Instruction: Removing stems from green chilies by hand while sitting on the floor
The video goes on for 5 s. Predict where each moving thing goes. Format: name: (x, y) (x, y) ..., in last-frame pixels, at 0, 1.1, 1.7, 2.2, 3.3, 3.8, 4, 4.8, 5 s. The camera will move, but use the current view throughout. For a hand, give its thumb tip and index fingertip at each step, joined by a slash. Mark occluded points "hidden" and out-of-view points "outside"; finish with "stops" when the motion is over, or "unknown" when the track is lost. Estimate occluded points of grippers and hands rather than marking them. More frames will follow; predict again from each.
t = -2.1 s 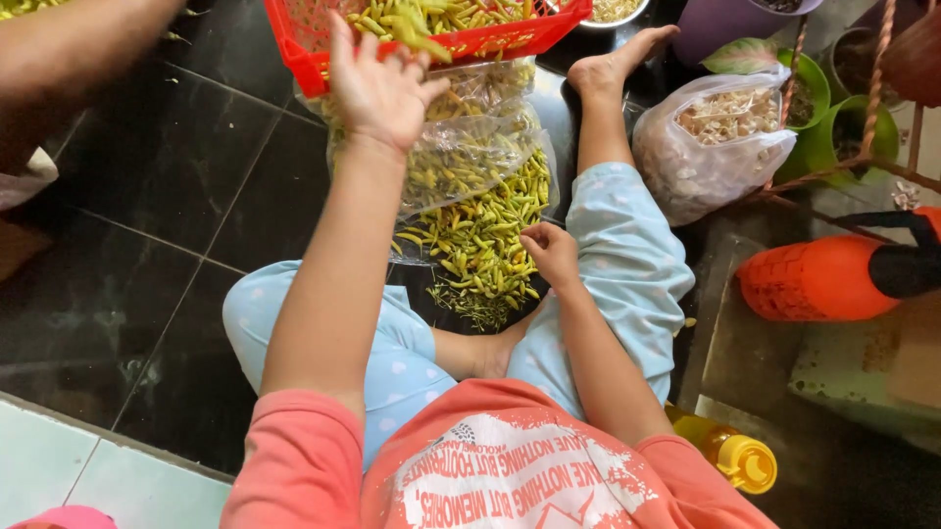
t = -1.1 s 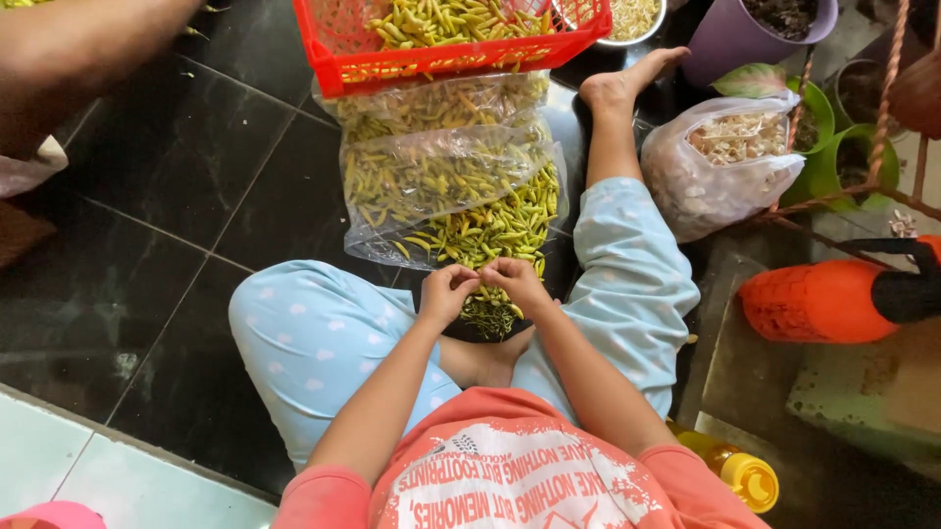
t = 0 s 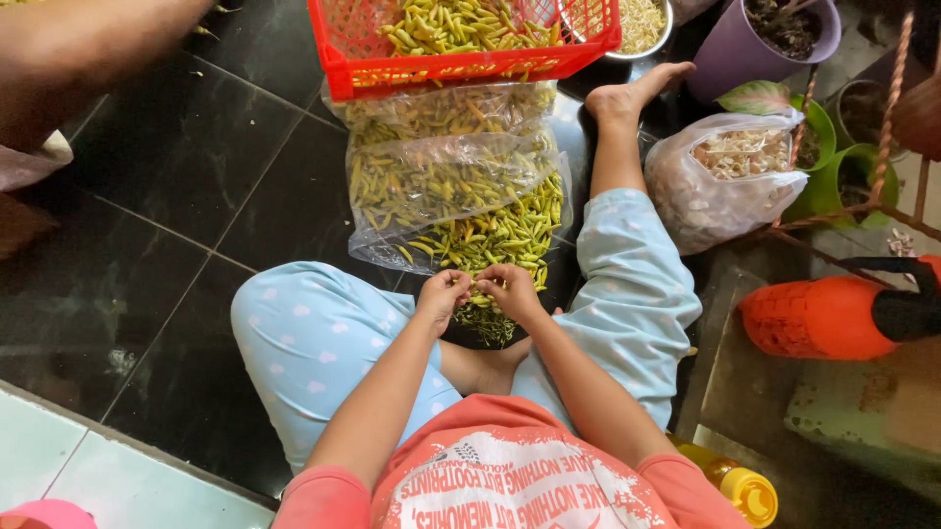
bunch of green chilies: hidden hidden hidden (447, 274) (442, 273) (455, 289) (454, 296) (452, 282) (451, 285)
left hand: (471, 275)/(468, 276) (477, 287)/(477, 282) (479, 290)/(481, 284) (442, 256)/(453, 247) (457, 263)/(457, 266) (461, 269)/(463, 266) (464, 272)/(462, 267) (458, 268)/(465, 257) (453, 260)/(452, 265)
right hand: (479, 283)/(479, 282) (479, 280)/(483, 284) (483, 286)/(489, 290) (483, 298)/(479, 286) (480, 282)/(482, 291) (486, 267)/(492, 268) (468, 294)/(475, 285) (487, 287)/(506, 289) (496, 294)/(503, 294)

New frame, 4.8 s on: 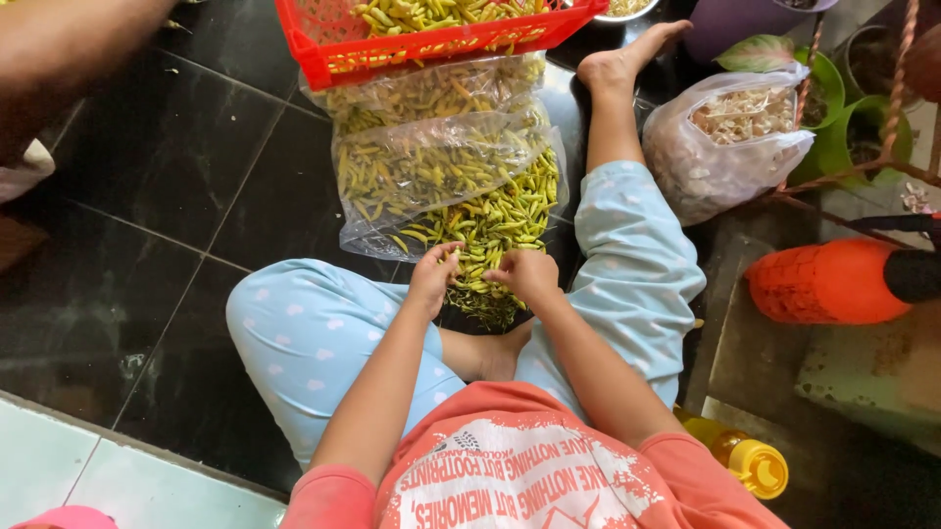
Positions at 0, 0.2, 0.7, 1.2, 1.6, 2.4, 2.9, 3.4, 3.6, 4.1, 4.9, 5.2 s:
bunch of green chilies: (450, 270) (450, 274) (453, 269) (447, 280) (458, 288) (438, 277) (450, 282) (459, 286) (467, 287) (456, 283) hidden hidden
left hand: (456, 256)/(462, 244) (450, 248)/(450, 254) (470, 261)/(467, 260) (448, 250)/(449, 251) (473, 261)/(469, 257) (437, 248)/(440, 240) (445, 250)/(449, 247) (459, 253)/(459, 256) (478, 258)/(476, 262) (459, 254)/(461, 261) (461, 161)/(454, 145) (472, 266)/(470, 262)
right hand: (487, 274)/(506, 275) (496, 281)/(503, 279) (477, 267)/(476, 266) (490, 282)/(508, 275) (492, 266)/(497, 269) (470, 294)/(474, 273) (491, 275)/(502, 274) (491, 264)/(497, 257) (480, 263)/(482, 259) (471, 278)/(474, 287) (506, 249)/(515, 244) (482, 257)/(485, 248)

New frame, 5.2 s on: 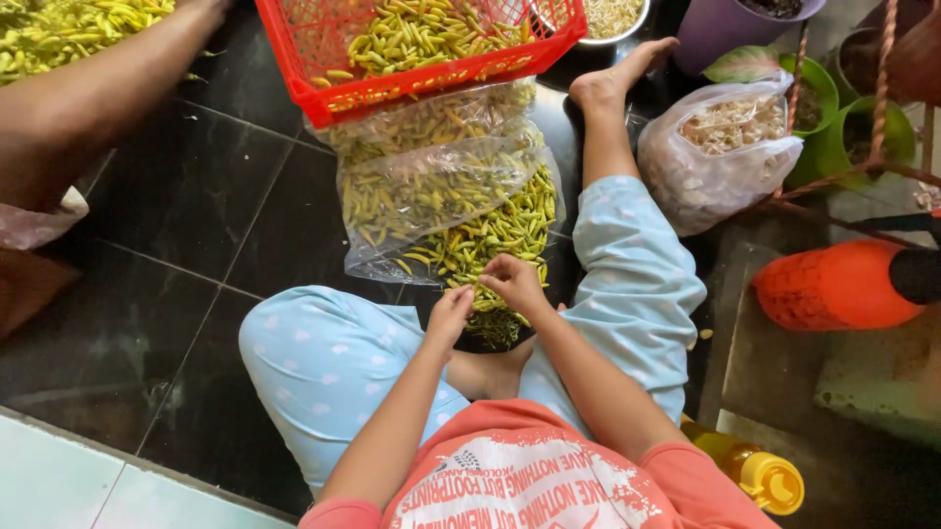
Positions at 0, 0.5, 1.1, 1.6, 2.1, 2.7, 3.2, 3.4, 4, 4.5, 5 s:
right hand: (483, 282)/(485, 273) (479, 288)/(479, 287) (502, 269)/(508, 256) (488, 297)/(491, 299) (483, 290)/(487, 283) (484, 279)/(483, 284) (478, 301)/(482, 291) (476, 296)/(474, 282) (476, 300)/(479, 290) (479, 288)/(482, 288) (483, 289)/(483, 291)

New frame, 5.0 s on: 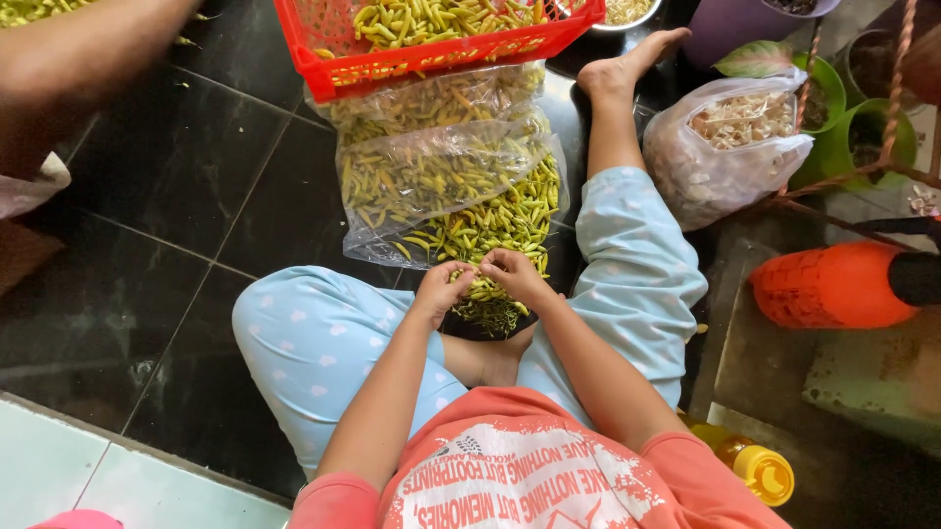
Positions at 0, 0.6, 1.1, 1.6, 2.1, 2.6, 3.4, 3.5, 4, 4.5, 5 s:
bunch of green chilies: (456, 276) (444, 284) (449, 275) (450, 284) (450, 289) (458, 278) (449, 287) (449, 285) (458, 277) (450, 273) (466, 297)
left hand: (473, 275)/(474, 268) (446, 260)/(443, 260) (465, 265)/(463, 265) (444, 255)/(452, 258) (451, 262)/(450, 262) (474, 265)/(473, 266) (456, 261)/(446, 258) (455, 260)/(446, 258) (476, 269)/(470, 264) (464, 263)/(463, 261) (477, 264)/(478, 265)
right hand: (481, 267)/(481, 271) (476, 269)/(481, 267) (482, 260)/(486, 257) (481, 267)/(480, 276) (495, 285)/(496, 279) (480, 269)/(479, 266) (505, 273)/(508, 264) (498, 274)/(498, 268) (488, 267)/(478, 252) (477, 268)/(475, 265) (484, 259)/(483, 257)

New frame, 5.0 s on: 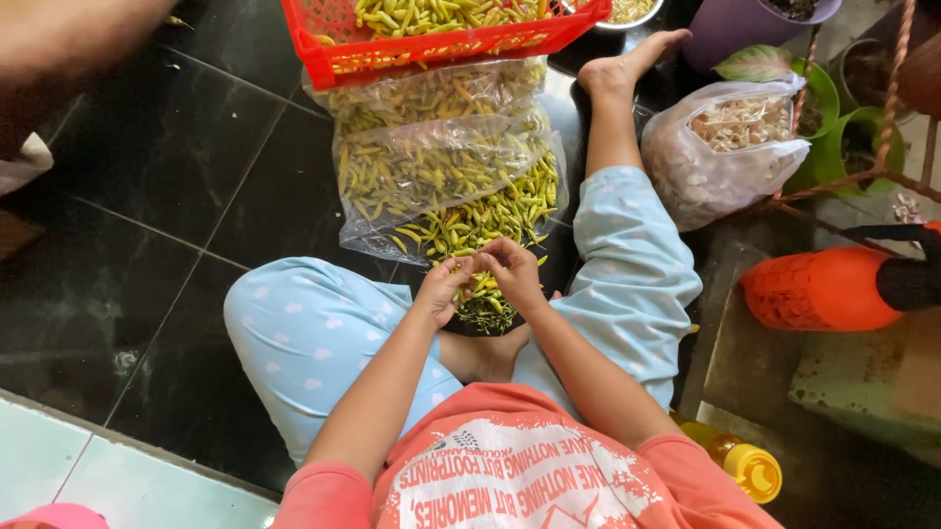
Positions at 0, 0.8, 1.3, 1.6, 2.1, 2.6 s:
bunch of green chilies: (460, 291) (451, 152) hidden hidden hidden hidden
left hand: (472, 258)/(472, 259) (453, 116)/(448, 121) (455, 189)/(457, 187) (451, 264)/(447, 265) (478, 272)/(476, 266) (481, 277)/(481, 274)
right hand: (480, 253)/(479, 251) (505, 256)/(493, 249) (498, 265)/(491, 260) (493, 268)/(495, 264) (481, 262)/(483, 252) (482, 269)/(484, 271)

